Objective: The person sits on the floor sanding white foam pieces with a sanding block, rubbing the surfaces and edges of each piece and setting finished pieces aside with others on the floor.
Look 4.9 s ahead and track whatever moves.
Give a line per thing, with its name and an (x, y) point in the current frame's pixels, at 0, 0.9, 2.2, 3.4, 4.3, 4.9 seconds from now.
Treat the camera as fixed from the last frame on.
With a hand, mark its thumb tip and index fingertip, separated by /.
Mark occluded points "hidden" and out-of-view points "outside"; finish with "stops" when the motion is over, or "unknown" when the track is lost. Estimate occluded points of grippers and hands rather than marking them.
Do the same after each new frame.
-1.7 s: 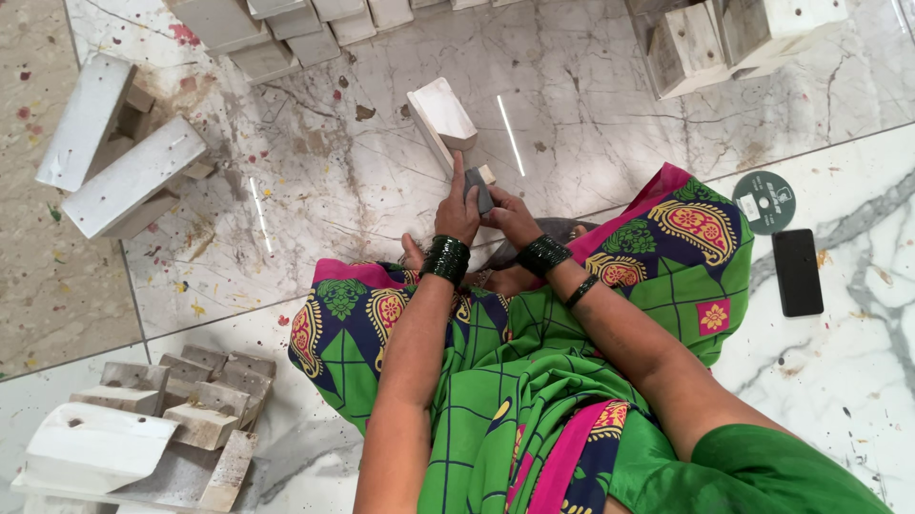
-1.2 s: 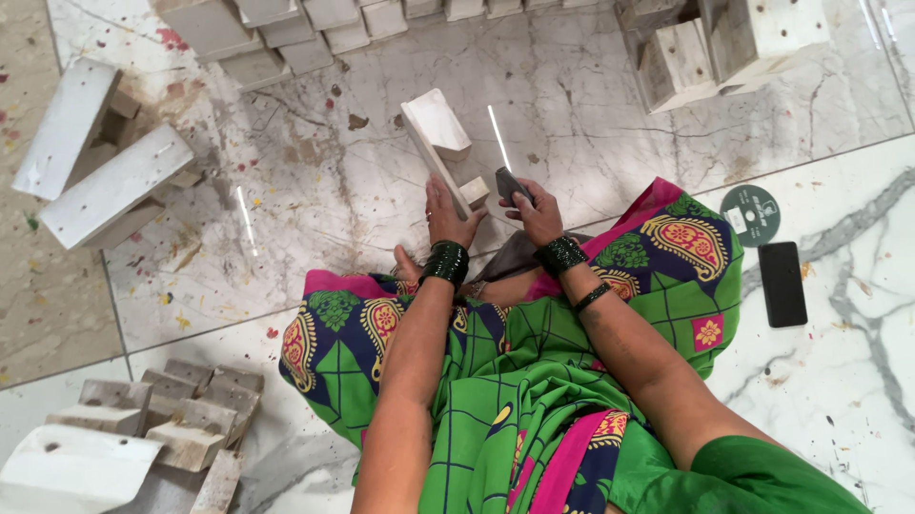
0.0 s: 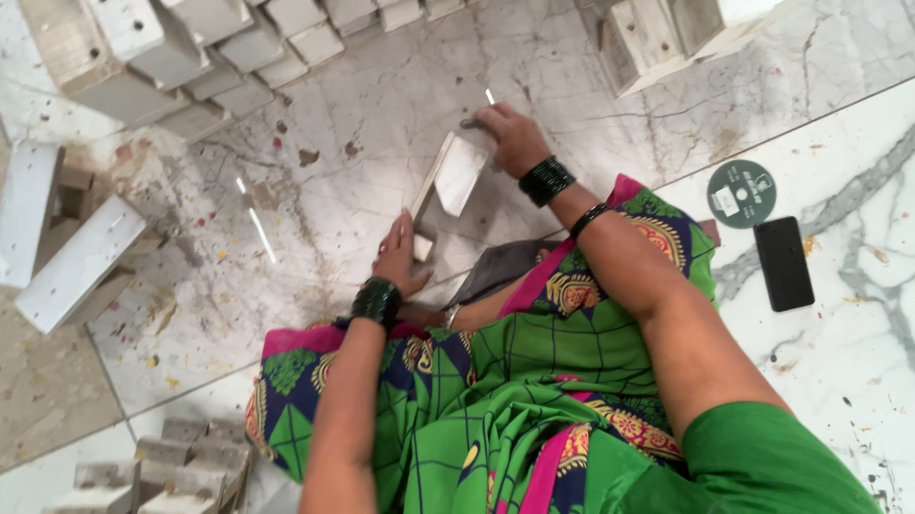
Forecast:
white bracket-shaped workpiece: (445, 190) (447, 191) (457, 178) stops
dark gray sanding block: (478, 124) (469, 144) (499, 127) (493, 141) (495, 127) (499, 123)
left hand: (432, 273)/(404, 208) (402, 257)/(392, 202) (401, 252)/(404, 225) (401, 254)/(404, 224) (435, 256)/(397, 208) (440, 253)/(406, 214)
right hand: (487, 130)/(472, 112) (478, 154)/(460, 143) (501, 123)/(497, 123) (496, 138)/(493, 139) (492, 131)/(491, 125) (496, 128)/(497, 121)

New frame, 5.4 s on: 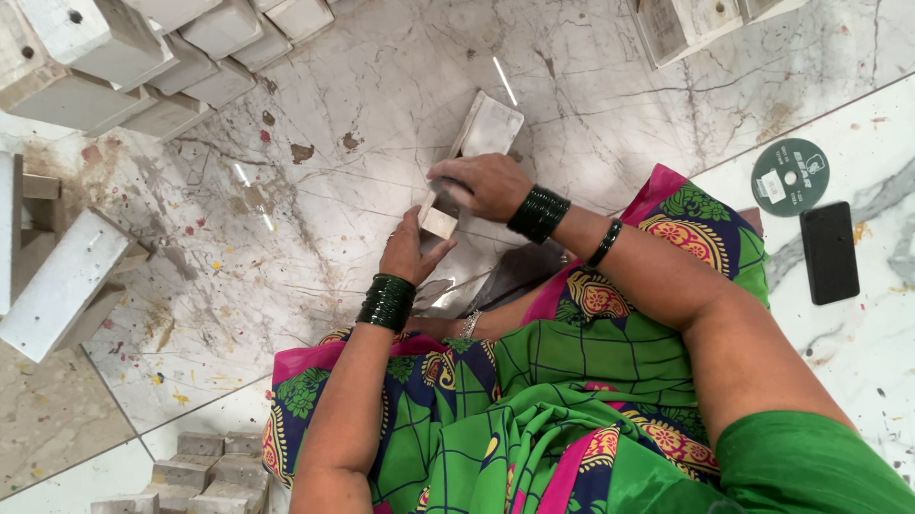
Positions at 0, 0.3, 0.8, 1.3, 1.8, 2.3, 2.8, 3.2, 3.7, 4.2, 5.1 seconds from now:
white bracket-shaped workpiece: (475, 150) (472, 155) (473, 157) (475, 151) (467, 159) (464, 162) (461, 158) (453, 157) (455, 158) (448, 150) (436, 146)
dark gray sanding block: (450, 190) (455, 156) (430, 198) (443, 182) (457, 153) (487, 116) (485, 116) (464, 144) (493, 111) (499, 86) (485, 99)
left hand: (453, 244)/(417, 206) (416, 247)/(419, 207) (416, 242)/(418, 208) (419, 241)/(419, 206) (419, 240)/(420, 206) (421, 239)/(421, 204) (411, 241)/(414, 197) (402, 240)/(403, 190) (402, 232)/(397, 186) (392, 218)/(384, 186) (437, 222)/(381, 176)
right hand: (447, 188)/(432, 173) (458, 167)/(443, 150) (440, 206)/(419, 193) (446, 185)/(429, 171) (455, 157)/(447, 144) (482, 115)/(479, 108) (489, 112)/(482, 101) (474, 142)/(451, 131) (497, 106)/(488, 97) (512, 76)/(509, 66) (495, 93)/(490, 83)

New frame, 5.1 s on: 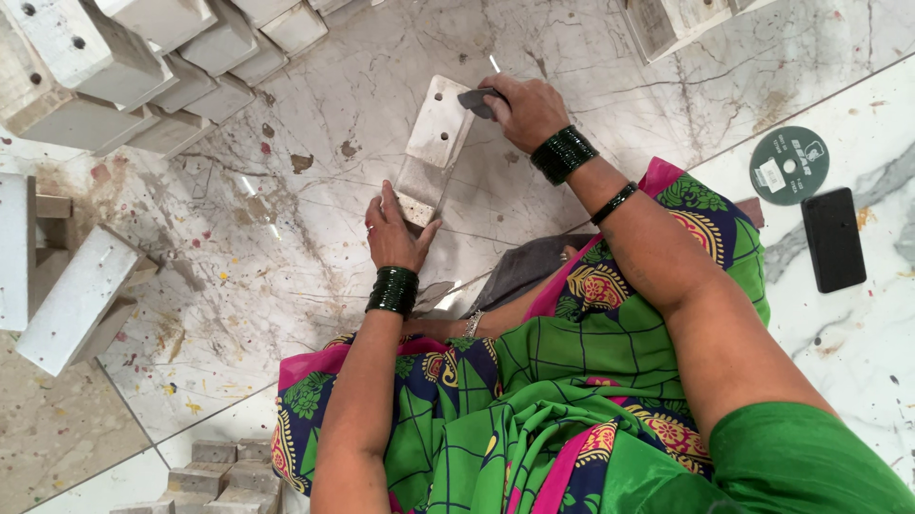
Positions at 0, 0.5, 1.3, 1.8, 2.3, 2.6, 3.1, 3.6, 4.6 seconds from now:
white bracket-shaped workpiece: (433, 150) (449, 164) (427, 155) (454, 184) (468, 201) (457, 210) (452, 212) (453, 211) (488, 188)
dark gray sanding block: (479, 101) (478, 97) (478, 101) (477, 102) (478, 120) (482, 164) (484, 173) (481, 183) (410, 207)
left hand: (438, 225)/(381, 182) (433, 224)/(404, 194) (422, 201)/(378, 169) (401, 253)/(396, 199) (405, 244)/(377, 183) (430, 250)/(372, 209) (443, 250)/(378, 221) (434, 256)/(385, 220) (421, 245)/(389, 211)
right hand: (489, 95)/(483, 86) (488, 91)/(481, 80) (487, 95)/(481, 87) (488, 98)/(481, 87) (503, 126)/(479, 117) (492, 165)/(471, 155) (476, 189)/(470, 164) (484, 195)/(478, 157) (409, 211)/(391, 191)

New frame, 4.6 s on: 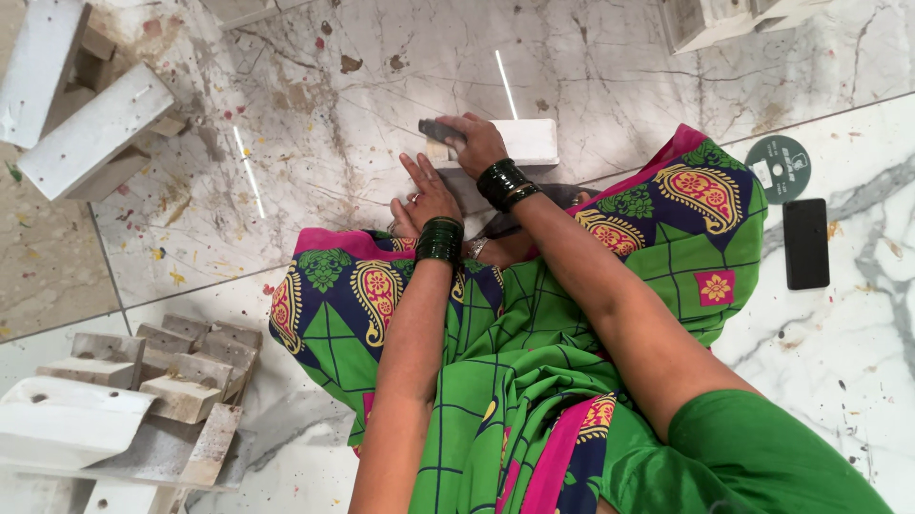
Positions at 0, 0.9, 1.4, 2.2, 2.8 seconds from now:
white bracket-shaped workpiece: (509, 144) (515, 147) (516, 147) (482, 115) (492, 114)
left hand: (434, 187)/(413, 144) (437, 186)/(414, 142) (432, 181)/(417, 135) (440, 241)/(419, 170) (431, 219)/(420, 155)
right hand: (438, 135)/(426, 111) (442, 134)/(434, 108) (448, 135)/(438, 115) (427, 124)/(422, 98) (421, 127)/(424, 117)

